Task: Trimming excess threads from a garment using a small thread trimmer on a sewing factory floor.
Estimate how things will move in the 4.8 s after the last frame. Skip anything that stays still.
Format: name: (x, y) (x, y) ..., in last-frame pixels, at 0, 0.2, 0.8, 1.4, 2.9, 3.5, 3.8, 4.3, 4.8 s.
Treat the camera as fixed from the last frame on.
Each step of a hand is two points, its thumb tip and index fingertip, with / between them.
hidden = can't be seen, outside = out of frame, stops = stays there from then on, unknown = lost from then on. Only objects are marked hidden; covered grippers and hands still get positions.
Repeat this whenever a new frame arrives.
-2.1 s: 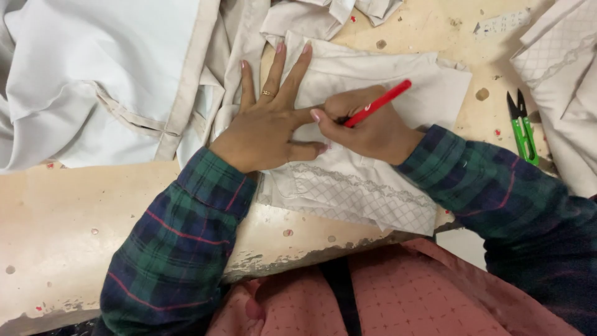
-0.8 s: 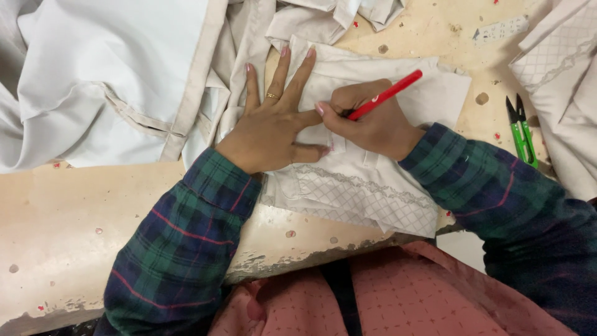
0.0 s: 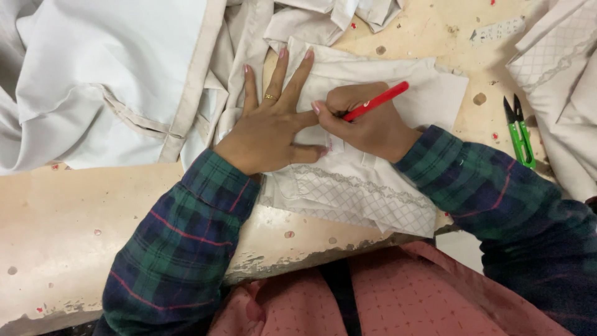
red pen: (375, 102) (380, 96) (378, 99) (383, 85) (381, 100) (379, 102) (382, 99) (387, 90) (387, 89)
right hand: (316, 104)/(349, 127) (316, 102)/(353, 124) (317, 100)/(354, 122) (320, 95)/(357, 118) (319, 120)/(349, 141) (319, 117)/(353, 138) (319, 112)/(354, 135) (324, 102)/(361, 125) (325, 99)/(360, 123)

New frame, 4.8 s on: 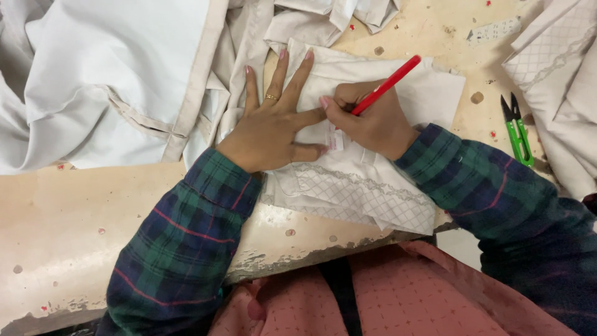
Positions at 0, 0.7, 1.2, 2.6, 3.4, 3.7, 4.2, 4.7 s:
red pen: (383, 88) (378, 97) (385, 89) (381, 99) (381, 103) (383, 98) (383, 96) (476, 19)
left hand: (324, 152)/(332, 115) (323, 153)/(334, 117) (324, 151)/(334, 113) (324, 153)/(336, 110) (323, 151)/(335, 112) (324, 152)/(332, 116) (324, 153)/(332, 118) (327, 152)/(347, 99)
right hand: (323, 99)/(358, 121) (320, 100)/(357, 121) (322, 99)/(356, 121) (321, 116)/(357, 134) (321, 111)/(356, 131) (321, 107)/(355, 129) (324, 101)/(360, 123) outside/(484, 2)

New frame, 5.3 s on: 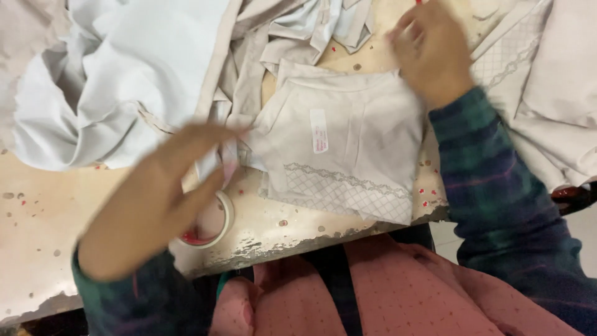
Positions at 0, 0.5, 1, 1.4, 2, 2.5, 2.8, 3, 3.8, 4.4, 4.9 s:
red pen: (419, 4) (430, 33) stops
small white tape label: (319, 131) (321, 143) (338, 123) (407, 86) (332, 141) (326, 141) (318, 147) (315, 147) (305, 153) (310, 162) (306, 162)
folded beige embroidered garment: (343, 145) (343, 145) (345, 158) (362, 164) (363, 107) (351, 109) (346, 175) (344, 171) (348, 119) (341, 116) (343, 180)
left hand: (231, 173)/(249, 137) (240, 172)/(244, 163) (242, 172)/(243, 155) (307, 158)/(319, 146) (300, 155)/(319, 105) (300, 147)/(305, 96) (289, 149)/(298, 97) (290, 147)/(299, 96) (294, 153)/(289, 87) (294, 151)/(296, 92) (307, 162)/(320, 110)
right hand: (395, 31)/(400, 30) (319, 123)/(321, 113) (341, 98)/(346, 96) (397, 55)/(400, 35) (326, 149)/(320, 154) (313, 152)/(313, 149) (327, 157)/(321, 148) (328, 148)/(318, 148) (322, 151)/(296, 149) (314, 142)/(311, 139) (310, 152)/(313, 149)

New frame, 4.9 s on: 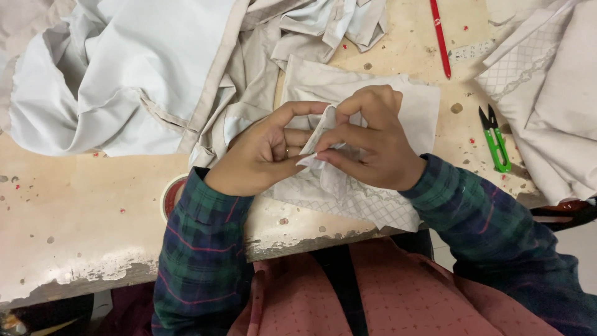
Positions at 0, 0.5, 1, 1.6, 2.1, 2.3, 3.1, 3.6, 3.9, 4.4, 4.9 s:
red pen: (440, 37) (440, 37) (440, 37) (440, 37) (440, 37) (440, 37) (440, 37) (440, 37) (440, 37) (392, 52) (356, 208)
small white tape label: (312, 162) (303, 147) (300, 128) (300, 133) (293, 135) (285, 137) hidden hidden hidden hidden hidden
folded beige embroidered garment: (347, 182) (353, 135) (345, 136) (357, 164) (376, 172) (374, 184) hidden outside outside stops
masking tape roll: (172, 199) (172, 199) (172, 199) (172, 199) (172, 199) (172, 199) (172, 199) (172, 199) (172, 199) (192, 204) (341, 154)
left hand: (312, 162)/(329, 109) (320, 157)/(330, 101) (314, 125)/(324, 87) (308, 135)/(305, 78) (306, 140)/(287, 61) (298, 142)/(276, 55) (255, 89)/(224, 55) (274, 96)/(245, 58) (274, 102)/(250, 63) (226, 222)/(196, 207) (312, 216)/(319, 190)
right hand: (316, 152)/(319, 149) (315, 141)/(347, 105) (307, 137)/(340, 83) (328, 139)/(343, 64) (411, 142)/(429, 139) (406, 146)/(422, 139) (550, 12)/outside outside outside (395, 70)/(400, 71) (345, 207)/(338, 197)

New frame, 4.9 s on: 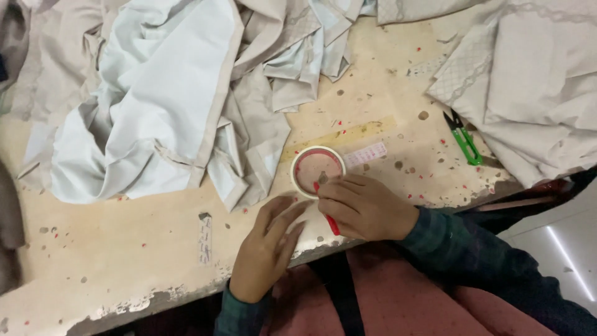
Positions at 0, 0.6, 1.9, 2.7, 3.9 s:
red pen: (327, 211) (333, 187) (420, 38) stops
masking tape roll: (318, 171) (318, 169) (434, 32) stops
beige garment with white lining: (159, 112) (159, 112) (186, 123) (282, 164) (248, 128)
left hand: (299, 226)/(303, 204) (295, 218)/(297, 198) (252, 183)/(252, 170) (215, 177)/(161, 154) (196, 183)/(184, 154)
right hand: (327, 216)/(320, 208) (329, 191)/(322, 182) (301, 194)/(273, 125) (301, 229)/(270, 178) (340, 70)/(347, 67)

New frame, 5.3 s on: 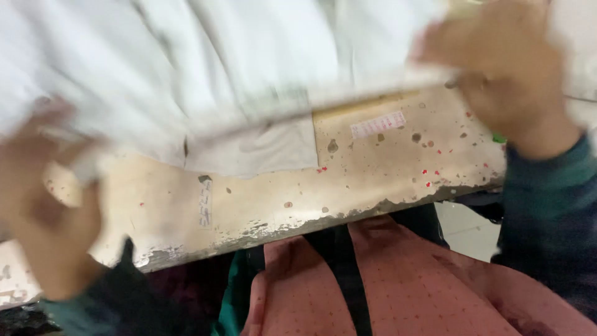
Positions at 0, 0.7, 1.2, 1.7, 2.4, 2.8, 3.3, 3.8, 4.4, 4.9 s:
beige garment with white lining: (224, 70) (269, 122) (268, 137) (272, 155) (269, 133) (270, 133) (277, 125) (271, 121) (258, 135) (259, 134)
green thread snips: (499, 138) (499, 138) (499, 138) (499, 138) (499, 138) (499, 138) (499, 138) (492, 129) (483, 118) (439, 101)
left hand: (89, 153)/(74, 115) (325, 229)/(307, 184) (265, 245)/(254, 209) (223, 240)/(219, 241) (198, 191)/(204, 205) (199, 190)/(204, 204) (198, 191)/(204, 205) (206, 194)/(210, 208) (208, 195)/(216, 208) (215, 199)/(220, 210)
right hand: (471, 53)/(421, 48) (376, 196)/(373, 154) (424, 173)/(420, 141) (477, 182)/(473, 178) (453, 120)/(455, 143) (453, 118)/(453, 142) (462, 120)/(468, 149) unknown

